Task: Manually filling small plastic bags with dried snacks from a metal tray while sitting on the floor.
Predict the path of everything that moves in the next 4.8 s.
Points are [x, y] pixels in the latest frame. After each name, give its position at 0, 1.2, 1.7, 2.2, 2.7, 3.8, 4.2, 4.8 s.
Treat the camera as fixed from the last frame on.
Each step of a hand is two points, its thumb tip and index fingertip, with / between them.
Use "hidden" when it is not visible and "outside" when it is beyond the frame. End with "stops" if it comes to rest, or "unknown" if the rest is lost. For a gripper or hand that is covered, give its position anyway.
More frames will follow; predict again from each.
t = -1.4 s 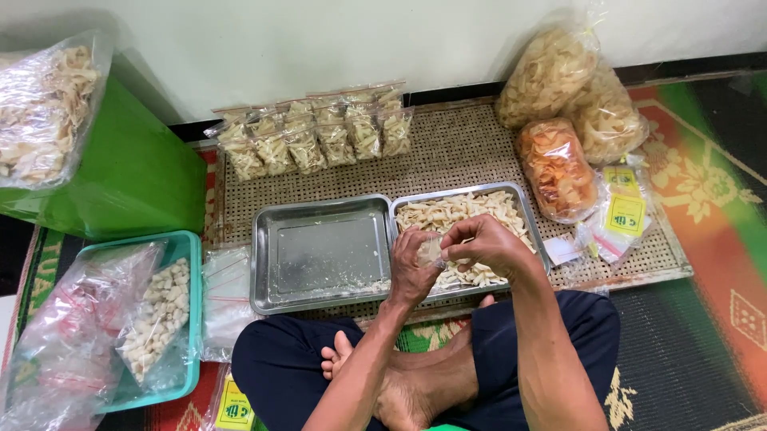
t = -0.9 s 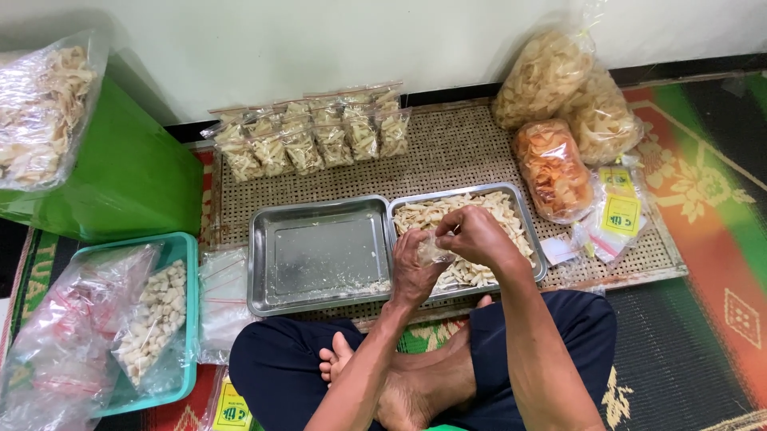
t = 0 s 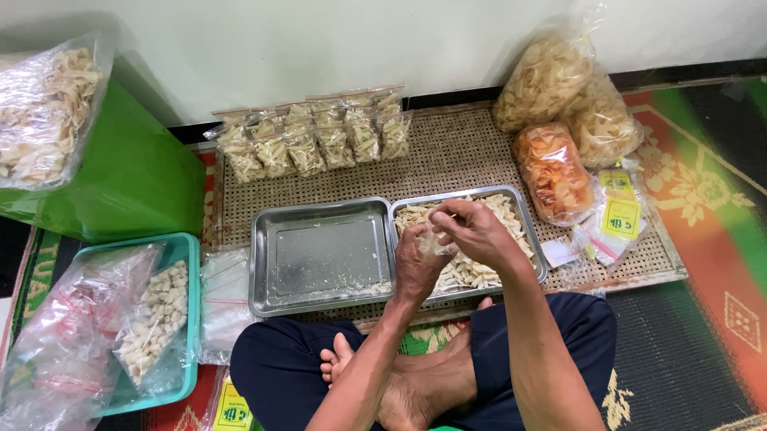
small clear zip bag of snacks: [433, 244] [428, 235] [424, 239] [430, 252] [416, 248] [407, 257] [419, 254] [423, 254]
left hand: [456, 251]/[429, 231] [426, 249]/[415, 229] [411, 240]/[402, 233] [453, 268]/[430, 231] [434, 263]/[410, 236] [430, 265]/[409, 248] [439, 262]/[418, 245] [438, 262]/[421, 241]
right hand: [430, 213]/[428, 223] [444, 233]/[445, 227] [431, 232]/[446, 245] [432, 239]/[442, 240] [443, 229]/[447, 232] [434, 267]/[435, 263] [446, 252]/[450, 247] [437, 265]/[445, 269]

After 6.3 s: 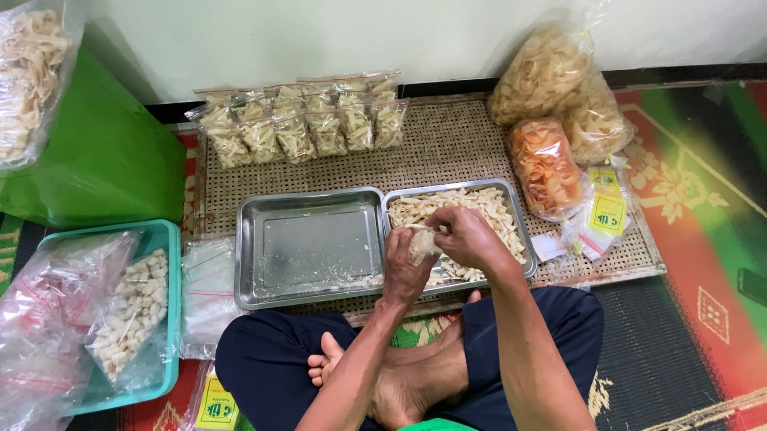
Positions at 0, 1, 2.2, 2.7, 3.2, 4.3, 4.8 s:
small clear zip bag of snacks: [423, 243] [421, 246] [334, 251] [370, 247] [383, 246] [400, 269] [405, 258]
pale dried snack stick: hidden [332, 248] [361, 227] [404, 240] hidden hidden hidden
left hand: [439, 250]/[422, 233] [435, 256]/[418, 230] [357, 257]/[330, 244] [394, 256]/[368, 240] [416, 258]/[380, 238] [425, 280]/[392, 248] [423, 265]/[404, 246]
right hand: [434, 236]/[431, 238] [430, 229]/[431, 226] [373, 240]/[376, 241] [383, 237]/[390, 236] [401, 254]/[405, 257] [418, 271]/[422, 264] [435, 253]/[435, 247]

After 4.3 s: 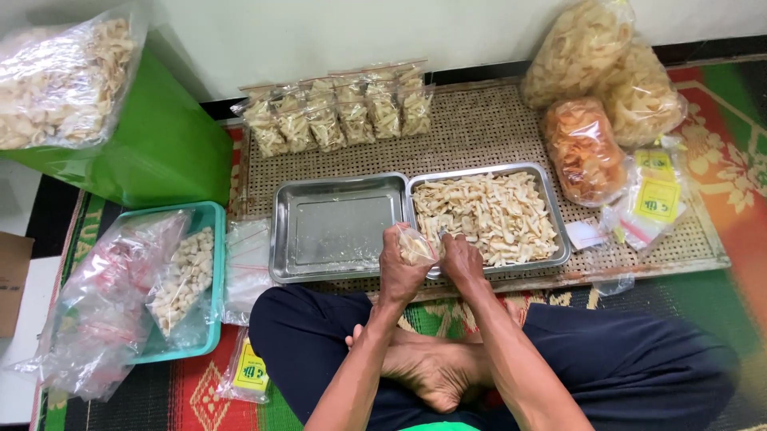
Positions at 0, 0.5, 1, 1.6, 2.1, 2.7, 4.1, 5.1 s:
small clear zip bag of snacks: [416, 247] [421, 237] [430, 223] [429, 217] [441, 218] [445, 215] [413, 233] [420, 228]
left hand: [440, 258]/[408, 227] [439, 244]/[421, 225] [449, 230]/[435, 214] [450, 220]/[431, 204] [469, 241]/[448, 203] [466, 232]/[447, 211] [436, 238]/[400, 206] [442, 233]/[417, 209]
right hand: [442, 257]/[446, 250] [456, 236]/[457, 231] [444, 221]/[444, 207] [438, 208]/[441, 202] [456, 212]/[453, 212] [456, 203]/[459, 205] [435, 269]/[445, 241] [463, 229]/[462, 233]

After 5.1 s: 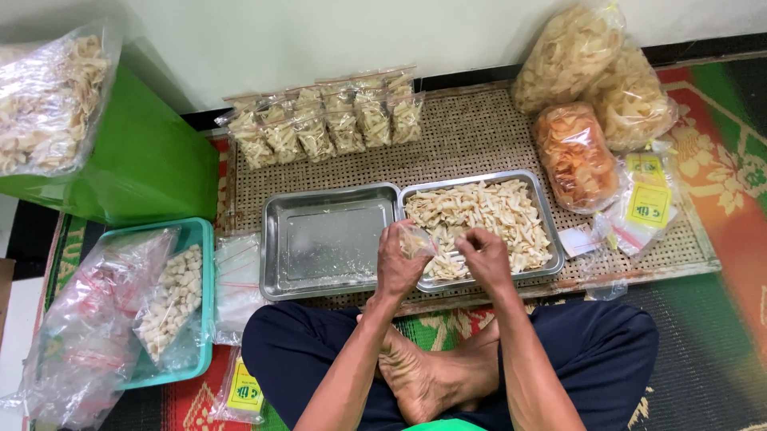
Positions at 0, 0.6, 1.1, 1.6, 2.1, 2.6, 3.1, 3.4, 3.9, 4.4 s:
small clear zip bag of snacks: [416, 242] [430, 239] [434, 237] [437, 233] [442, 218] [446, 210] [423, 222] [414, 224] [383, 233] [392, 234]
left hand: [438, 247]/[412, 221] [444, 246]/[427, 223] [445, 255]/[428, 232] [454, 248]/[431, 228] [475, 246]/[442, 199] [473, 239]/[452, 211] [447, 252]/[439, 214] [429, 251]/[421, 216] [406, 253]/[390, 219] [417, 255]/[401, 209]
right hand: [458, 240]/[458, 243] [448, 244]/[456, 255] [441, 222]/[441, 215] [435, 215]/[439, 214] [461, 212]/[461, 205] [464, 187]/[472, 188] [438, 209]/[442, 209] [448, 203]/[448, 201] [439, 282]/[447, 263] [453, 259]/[453, 256]

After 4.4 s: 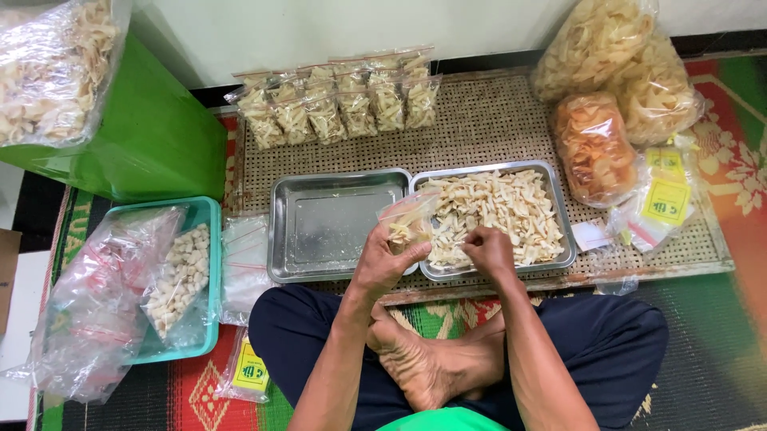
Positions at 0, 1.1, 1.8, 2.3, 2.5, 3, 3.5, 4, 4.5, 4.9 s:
small clear zip bag of snacks: [409, 221] [438, 232] [440, 242] [432, 237] [430, 240] [426, 245] [424, 267] [419, 262] [407, 265] [411, 263]
left hand: [434, 245]/[419, 196] [450, 244]/[449, 217] [464, 265]/[457, 227] [455, 262]/[447, 218] [452, 265]/[445, 221] [446, 267]/[441, 226] [446, 287]/[446, 249] [434, 283]/[434, 276] [429, 285]/[423, 279] [438, 280]/[436, 256]
right hand: [463, 250]/[463, 246] [474, 205]/[477, 219] [460, 215]/[434, 220] [442, 327]/[463, 322] [442, 335]/[453, 323] [441, 337]/[447, 327] [410, 334]/[436, 339] [410, 298]/[416, 331] [438, 310]/[457, 333] [469, 254]/[471, 254]

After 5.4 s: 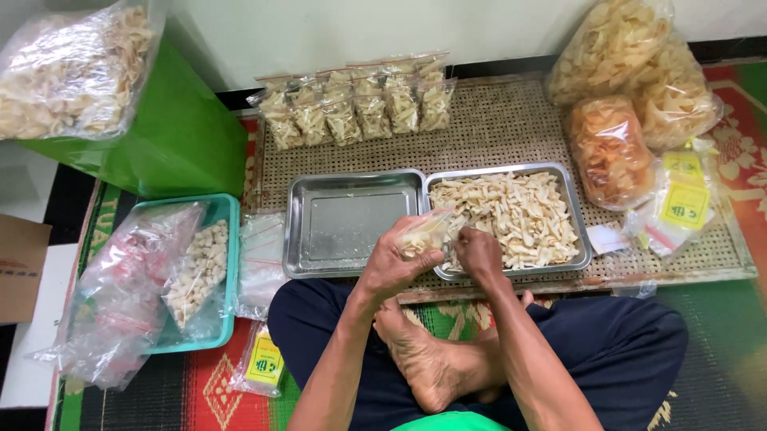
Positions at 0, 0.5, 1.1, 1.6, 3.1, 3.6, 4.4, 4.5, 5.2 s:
small clear zip bag of snacks: [427, 233] [445, 223] [460, 215] [466, 214] [483, 208] [484, 220] [477, 221] stops
pale dried snack strip: hidden [494, 212] [478, 199] [477, 196] [538, 177] [498, 204] hidden hidden hidden
left hand: [453, 261]/[441, 224] [469, 252]/[454, 223] [484, 231]/[469, 225] [489, 239]/[480, 219] [500, 232]/[494, 205] [499, 252]/[492, 227] [488, 249]/[490, 215] [488, 250]/[492, 216] [491, 258]/[496, 219]
right hand: [452, 249]/[456, 246] [488, 222]/[492, 226] [480, 211]/[484, 218] [478, 206]/[479, 213] [532, 197]/[528, 204] [507, 217]/[495, 217] [500, 216]/[488, 208] [503, 212]/[490, 210] [484, 209]/[474, 202]

